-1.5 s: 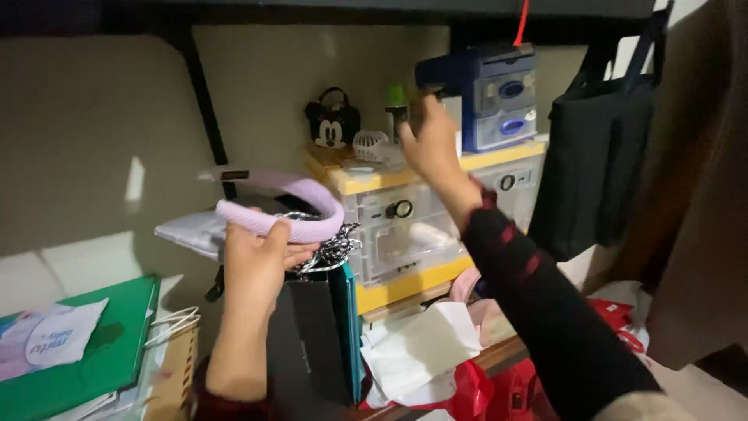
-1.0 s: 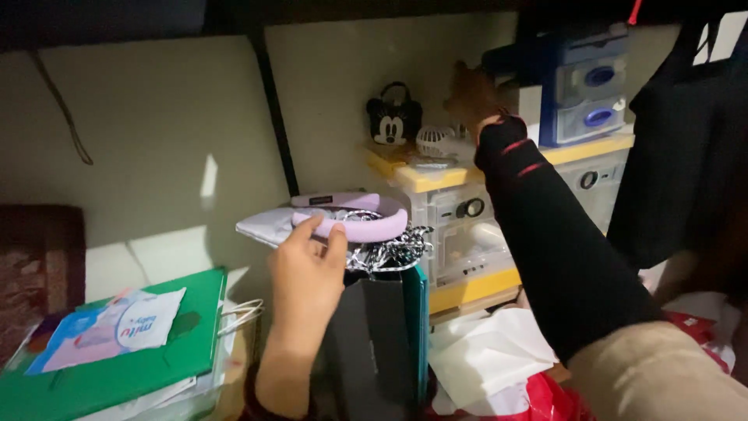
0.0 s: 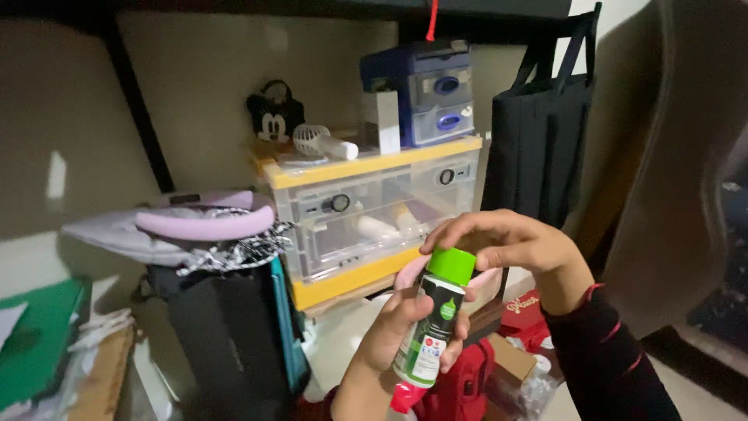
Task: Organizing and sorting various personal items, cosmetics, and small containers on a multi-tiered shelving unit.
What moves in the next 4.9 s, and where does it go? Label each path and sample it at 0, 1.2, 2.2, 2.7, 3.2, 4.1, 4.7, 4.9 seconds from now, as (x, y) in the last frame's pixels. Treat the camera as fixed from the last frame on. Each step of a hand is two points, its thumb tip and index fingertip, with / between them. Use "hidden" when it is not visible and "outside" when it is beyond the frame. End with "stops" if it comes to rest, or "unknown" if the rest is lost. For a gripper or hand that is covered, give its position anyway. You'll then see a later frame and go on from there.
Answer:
spray can with green cap: (432, 318) (330, 197) outside outside stops
white handheld fan: (323, 143) hidden hidden hidden hidden hidden (367, 107) (416, 36)
left hand: (430, 303)/(461, 282) (313, 97)/(353, 106) outside unknown
right hand: (479, 259)/(447, 248) (410, 95)/(385, 101) outside outside (490, 76)/(494, 67) (357, 182)/(362, 175) (426, 141)/(401, 155) (496, 95)/(452, 112)

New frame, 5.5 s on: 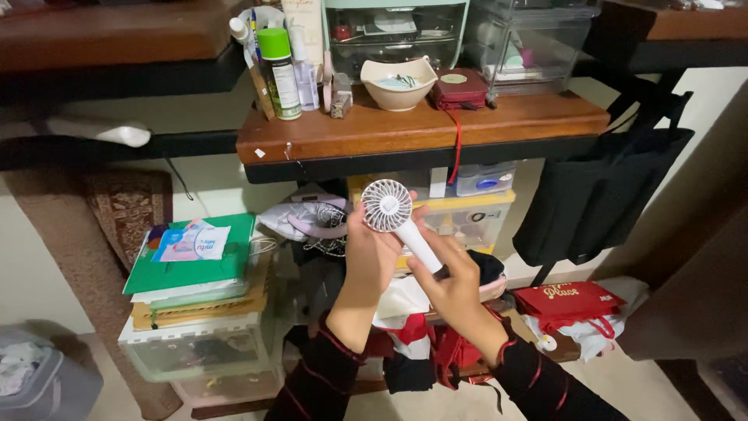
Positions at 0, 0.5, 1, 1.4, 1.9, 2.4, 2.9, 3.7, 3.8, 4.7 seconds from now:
white handheld fan: (397, 219) (390, 220) (384, 229) (347, 222) (174, 226) (173, 209) (275, 196) (59, 184) (39, 209) (304, 232)
left hand: (360, 202)/(398, 191) (393, 209)/(364, 182) (363, 218)/(354, 192) (342, 206)/(350, 191) (225, 187)/(251, 172) (235, 193)/(259, 185) (314, 214)/(329, 196) (139, 200)/(159, 170) (133, 211)/(153, 191) (337, 227)/(347, 233)
right hand: (413, 259)/(423, 229) (418, 242)/(405, 246) (409, 265)/(399, 247) (389, 259)/(379, 238) (270, 276)/(278, 214) (261, 263)/(268, 230) (348, 234)/(349, 200) (205, 208)/(201, 179) (182, 225)/(176, 198) (332, 259)/(328, 242)

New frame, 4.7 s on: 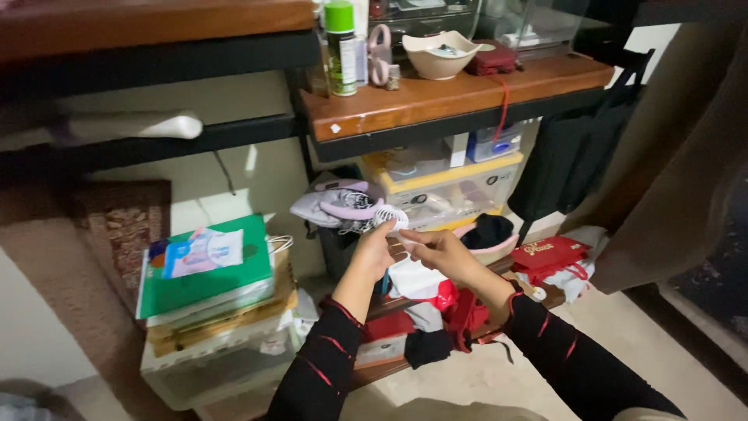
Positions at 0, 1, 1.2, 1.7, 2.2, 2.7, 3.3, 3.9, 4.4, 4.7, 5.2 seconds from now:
lilac padded headband: (348, 208) (348, 208) (348, 208) (352, 212) (423, 172) (416, 172) stops
white handheld fan: (394, 225) (434, 157) (443, 160) stops
grey pouch with black-and-white cords: (335, 210) (335, 210) (335, 210) (335, 210) (338, 216) (342, 210) (318, 184) (347, 204) (352, 207) stops
left hand: (391, 220)/(400, 225) (418, 205)/(420, 205) (413, 215)/(416, 215) (372, 235)/(376, 235) (370, 231)/(374, 229) (330, 214)/(304, 221) (312, 192)/(304, 190) (351, 219)/(357, 215) (409, 191)/(411, 188) (456, 193)/(456, 189) (462, 197)/(464, 198)
right hand: (411, 250)/(400, 234) (435, 175)/(438, 175) (418, 184)/(420, 180) (375, 221)/(377, 215) (384, 184)/(391, 185) (375, 233)/(366, 215) (362, 164)/(360, 156) (357, 227)/(358, 212) (477, 165)/(482, 153) (505, 149)/(523, 117) (489, 132)/(491, 113)

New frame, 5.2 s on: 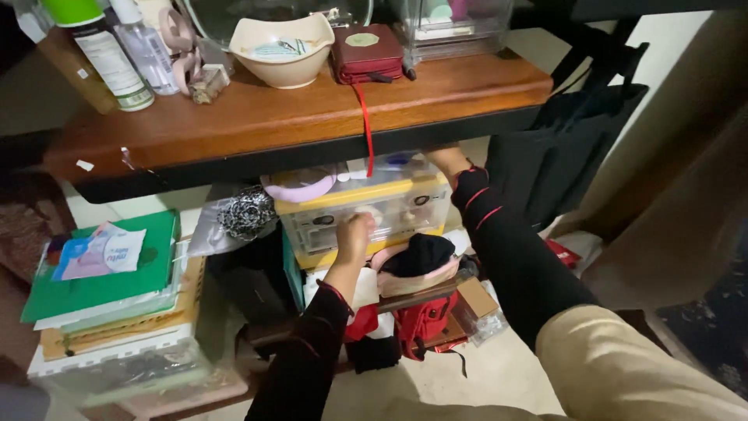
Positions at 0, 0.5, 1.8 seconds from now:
lilac padded headband: (299, 188) (317, 187) (298, 186)
left hand: (365, 218)/(370, 218) (320, 185)/(298, 187) (383, 282)/(382, 283)
right hand: (415, 137)/(417, 114) (444, 136)/(444, 106) (402, 276)/(386, 253)

